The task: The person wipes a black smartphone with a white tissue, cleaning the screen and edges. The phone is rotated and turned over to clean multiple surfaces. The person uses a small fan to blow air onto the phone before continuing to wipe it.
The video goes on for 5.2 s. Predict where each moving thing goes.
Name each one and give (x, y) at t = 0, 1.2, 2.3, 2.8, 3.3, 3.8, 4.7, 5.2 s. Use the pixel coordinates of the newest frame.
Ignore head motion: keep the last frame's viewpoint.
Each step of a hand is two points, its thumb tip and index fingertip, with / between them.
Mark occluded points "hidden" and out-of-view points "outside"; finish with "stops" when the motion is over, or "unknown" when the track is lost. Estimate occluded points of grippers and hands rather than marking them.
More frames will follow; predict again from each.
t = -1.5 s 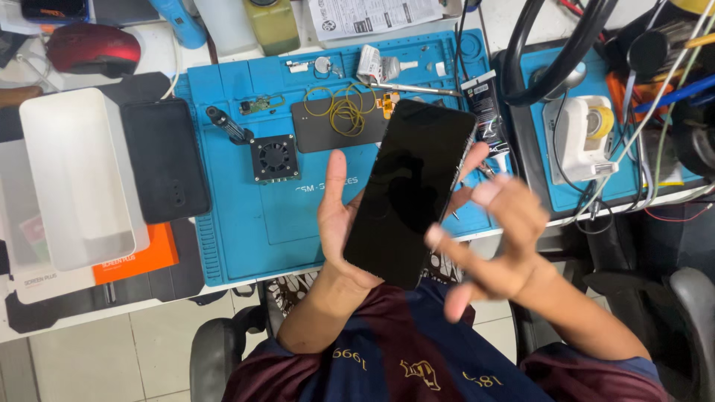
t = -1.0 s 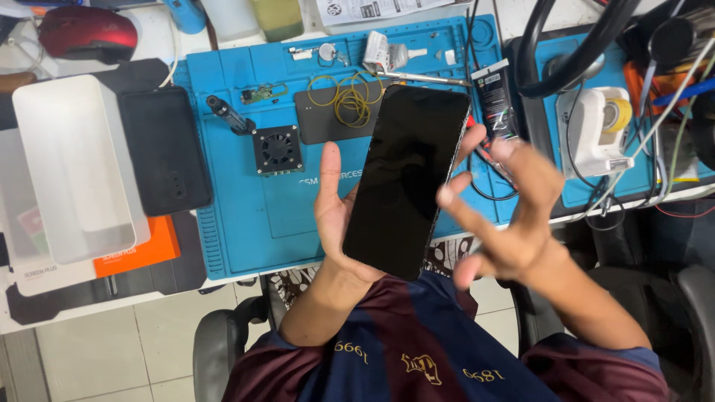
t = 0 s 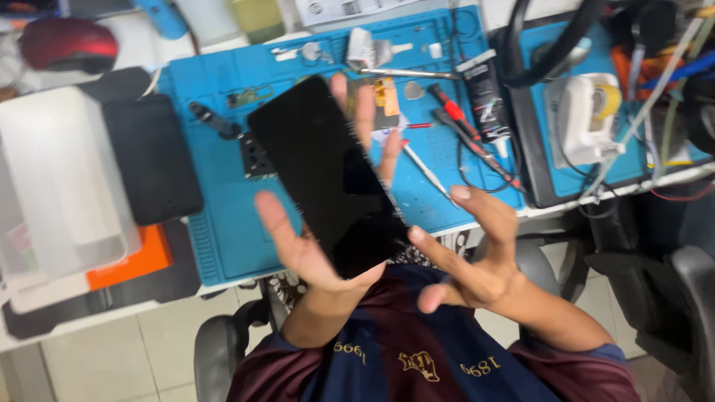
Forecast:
black smartphone: (330, 176) (312, 193) (320, 184) (325, 181) (332, 181) (336, 178) (419, 169) (436, 182)
left hand: (245, 188)/(298, 99) (254, 249)/(253, 129) (258, 221)/(264, 116) (261, 211)/(276, 110) (258, 214)/(284, 107) (263, 205)/(288, 99) (334, 155)/(433, 111) (349, 161)/(463, 146)
right hand: (417, 310)/(416, 231) (412, 315)/(418, 212) (406, 339)/(398, 245) (405, 334)/(399, 244) (434, 274)/(433, 196) (429, 290)/(433, 212) (416, 334)/(388, 264) (428, 339)/(397, 250)

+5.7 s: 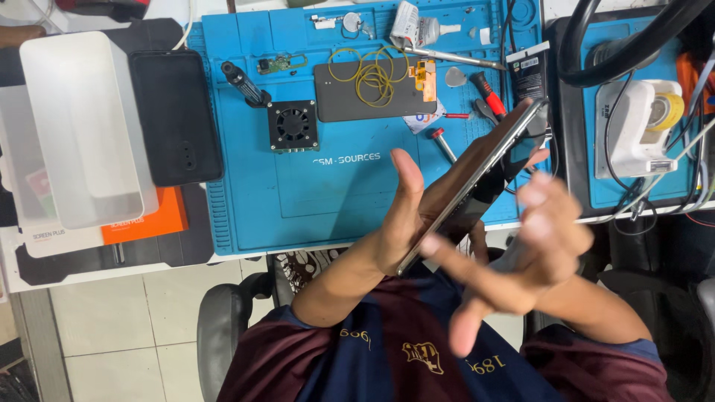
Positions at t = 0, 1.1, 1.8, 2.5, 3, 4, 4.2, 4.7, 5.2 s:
black smartphone: (475, 184) (462, 191) (457, 204) (443, 198) (443, 204) (438, 219) (433, 228) (434, 237) (416, 232)
left hand: (376, 137)/(507, 128) (380, 164)/(490, 152) (393, 178)/(487, 156) (390, 176)/(478, 171) (388, 182)/(477, 163) (368, 187)/(475, 154) (360, 193)/(474, 164) (366, 196)/(482, 189) (343, 182)/(459, 175)
right hand: (452, 373)/(426, 248) (490, 273)/(491, 162) (501, 269)/(505, 162) (444, 318)/(443, 215) (438, 314)/(429, 218) (463, 280)/(466, 173) (484, 297)/(492, 183) (481, 321)/(476, 196) (412, 339)/(398, 238)

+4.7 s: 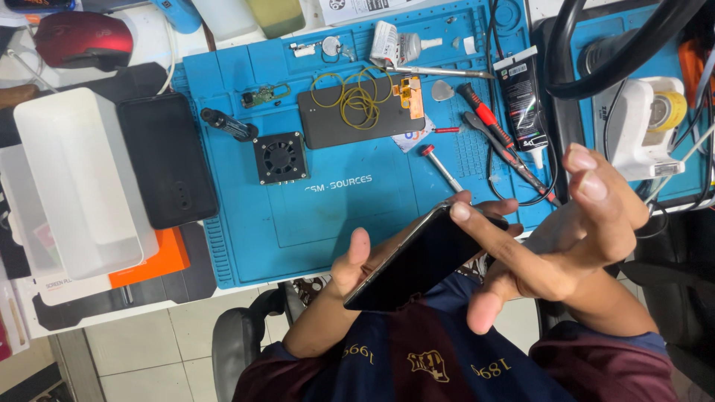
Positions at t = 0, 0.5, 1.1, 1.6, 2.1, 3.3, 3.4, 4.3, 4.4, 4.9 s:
black smartphone: (421, 257) (409, 249) (425, 224) (433, 198) (421, 178) (428, 197) (428, 200) (420, 220) (413, 220) (330, 221)
left hand: (351, 221)/(468, 204) (331, 206)/(449, 188) (336, 184)/(460, 155) (344, 166)/(468, 135) (339, 153)/(434, 102) (365, 150)/(456, 98) (363, 155)/(461, 99) (366, 185)/(451, 141) (354, 182)/(451, 138) (295, 274)/(261, 185)
right hand: (475, 340)/(462, 211) (410, 359)/(388, 259) (405, 331)/(398, 239) (413, 304)/(416, 196) (388, 346)/(377, 272) (456, 307)/(442, 251) (468, 288)/(460, 218) (517, 297)/(509, 174) (543, 307)/(529, 182) (380, 303)/(411, 179)

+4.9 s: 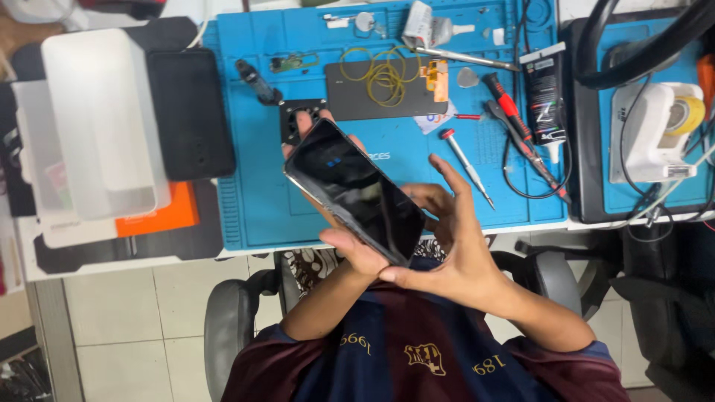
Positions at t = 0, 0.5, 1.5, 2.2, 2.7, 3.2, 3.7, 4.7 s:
black smartphone: (355, 193) (404, 177) (391, 186) stops
white tissue: hidden hidden outside (480, 147) (444, 68) outside (539, 12) (488, 54)
left hand: (321, 236)/(291, 148) (308, 186)/(343, 173) outside outside outside (517, 97)/(528, 25) outside (442, 63)/(419, 37)
right hand: (392, 283)/(438, 164) (449, 216)/(464, 135) (448, 205)/(444, 135) (617, 202)/outside (543, 110)/(641, 30) (601, 51)/outside (631, 18)/outside (538, 41)/outside

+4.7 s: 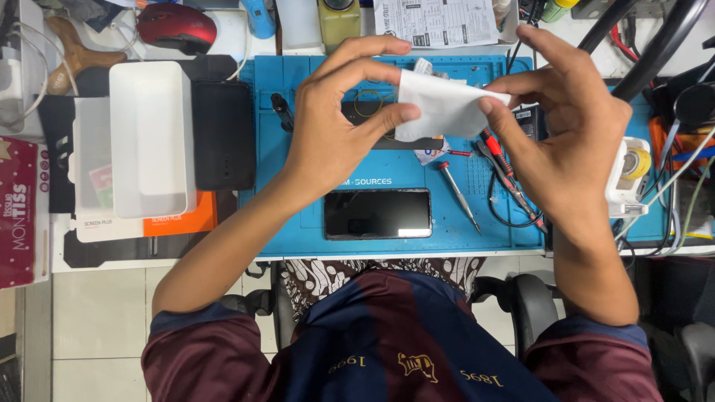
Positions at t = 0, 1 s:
white tissue: (449, 107) (461, 116)
left hand: (415, 112)/(398, 92) (418, 110)/(398, 69)
right hand: (486, 100)/(526, 39) (517, 73)/(564, 18)

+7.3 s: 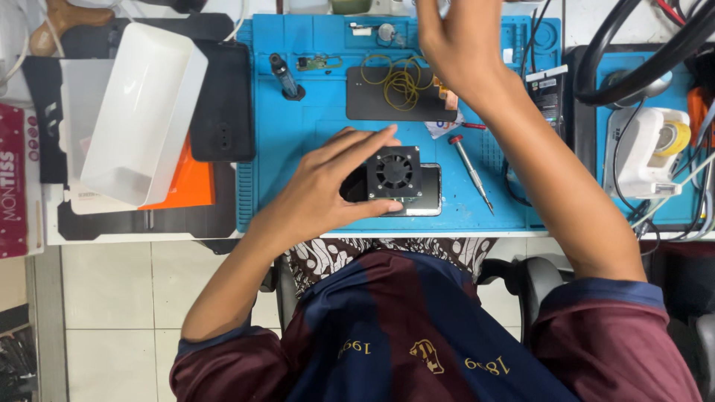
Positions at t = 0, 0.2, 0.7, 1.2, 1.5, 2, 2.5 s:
white tissue: hidden (502, 15) (541, 69) (524, 92) stops
small black square fan: (393, 172) (419, 169) (440, 160) (447, 164) (448, 161) (445, 157) (451, 155)
left hand: (395, 211)/(392, 121) (418, 208)/(420, 125) (440, 200)/(445, 114) (448, 206)/(450, 113) (448, 205)/(452, 111) (446, 203)/(447, 108) (446, 212)/(447, 105)
right hand: outside outside/(487, 5) (548, 82)/(623, 28) (533, 96)/(594, 58) stops

